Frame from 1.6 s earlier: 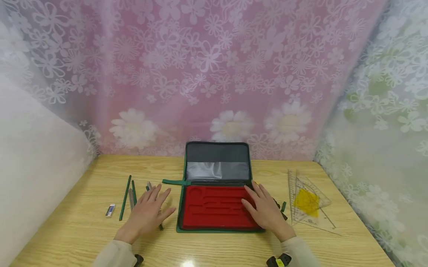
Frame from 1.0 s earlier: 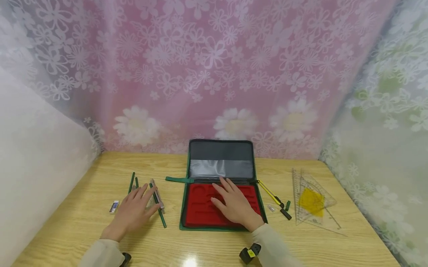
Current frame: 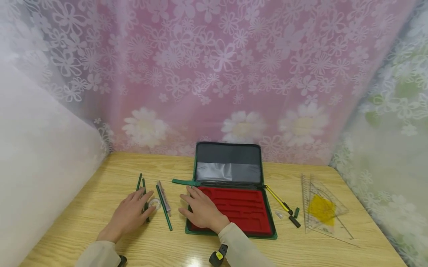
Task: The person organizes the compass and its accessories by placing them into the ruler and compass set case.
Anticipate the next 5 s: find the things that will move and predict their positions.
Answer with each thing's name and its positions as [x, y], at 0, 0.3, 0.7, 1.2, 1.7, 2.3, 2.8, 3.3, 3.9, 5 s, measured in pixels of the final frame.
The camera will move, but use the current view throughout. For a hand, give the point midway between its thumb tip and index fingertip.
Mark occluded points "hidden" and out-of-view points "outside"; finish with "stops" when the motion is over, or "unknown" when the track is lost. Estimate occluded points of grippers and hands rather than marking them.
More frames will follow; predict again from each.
silver compass: [165, 198] [165, 198] [165, 199] [169, 199] [170, 197] [171, 195] [183, 190] [222, 199] [245, 205] [244, 207]
left hand: [160, 199] [168, 199] [172, 202] [174, 201] [173, 195] [172, 197] [185, 192] [219, 196] [242, 204] [237, 205]
right hand: [185, 202] [186, 203] [188, 204] [188, 205] [194, 206] [206, 205] [225, 198] [252, 197] [270, 202] [256, 210]

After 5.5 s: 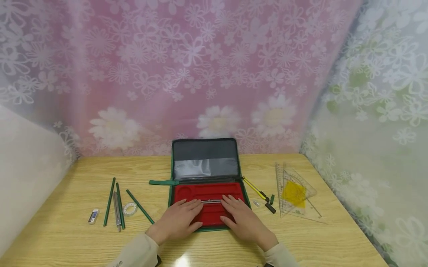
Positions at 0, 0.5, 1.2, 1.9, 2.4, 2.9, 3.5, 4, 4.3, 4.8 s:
green pencil: [141, 208] [141, 208] [141, 208] [141, 208] [141, 208] [137, 208] [141, 206] [163, 194] [186, 195] [214, 208]
left hand: [207, 214] [207, 213] [208, 214] [186, 206] [157, 210] [148, 207] [151, 204] [170, 194] [191, 195] [218, 208]
right hand: [225, 209] [223, 208] [220, 208] [207, 206] [190, 208] [187, 209] [189, 209] [205, 201] [222, 196] [239, 196]

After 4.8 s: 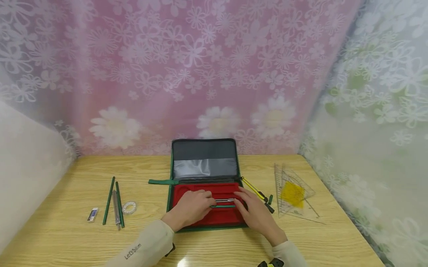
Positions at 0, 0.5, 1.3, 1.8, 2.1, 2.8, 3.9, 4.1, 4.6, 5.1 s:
green pencil: [213, 207] [221, 213] [214, 211] [207, 210] [205, 211] stops
small white tape roll: [130, 208] [130, 208] [130, 208] [130, 208] [130, 208] [130, 208] [130, 205] [131, 205] [146, 196] [179, 190]
left hand: [216, 208] [223, 213] [199, 214] [189, 214] [188, 214] [169, 204] [139, 204] [139, 204] [157, 195] [187, 190]
right hand: [238, 196] [243, 201] [238, 214] [238, 212] [238, 212] [224, 204] [196, 203] [195, 204] unknown

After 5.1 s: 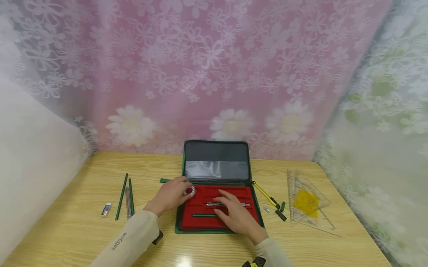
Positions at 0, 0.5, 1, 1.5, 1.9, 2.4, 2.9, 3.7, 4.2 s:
green pencil: [132, 200] [132, 200] [132, 200] [132, 200] [132, 200] [132, 200] [132, 200] [137, 193] [141, 197]
left hand: [197, 191] [203, 193] [195, 193] [192, 200] [194, 200] [194, 200] [174, 196] [144, 218] [147, 218]
right hand: [219, 205] [225, 206] [211, 203] [200, 204] [200, 203] [200, 203] [194, 203] [186, 210] [189, 211]

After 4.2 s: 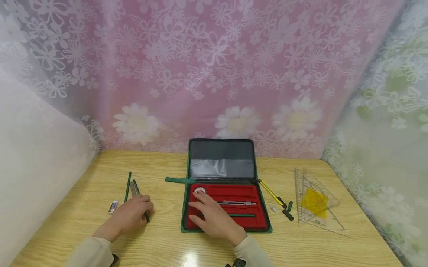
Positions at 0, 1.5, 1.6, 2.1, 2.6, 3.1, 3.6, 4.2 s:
green pencil: [141, 200] [176, 200] [186, 202] [221, 213] [235, 214] [231, 215] [229, 215] [227, 215]
left hand: [153, 216] [183, 203] [192, 204] [225, 213] [238, 216] [218, 215] [211, 218] [207, 217]
right hand: [194, 210] [226, 203] [230, 202] [249, 205] [249, 217] [256, 217] [253, 219] [253, 220]

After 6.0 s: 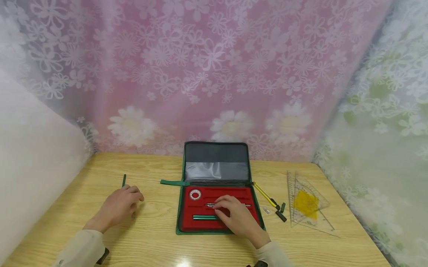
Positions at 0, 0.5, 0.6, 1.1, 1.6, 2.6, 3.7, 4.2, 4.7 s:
silver compass: [132, 208] [131, 205] [131, 205] [134, 204] [139, 202] [202, 193] [237, 196] [235, 198] [229, 197]
left hand: [146, 202] [137, 205] [138, 204] [140, 204] [146, 202] [203, 194] [236, 200] [236, 199] [218, 201]
right hand: [219, 211] [217, 214] [218, 214] [224, 215] [231, 214] [250, 214] [258, 214] [253, 213] [242, 205]

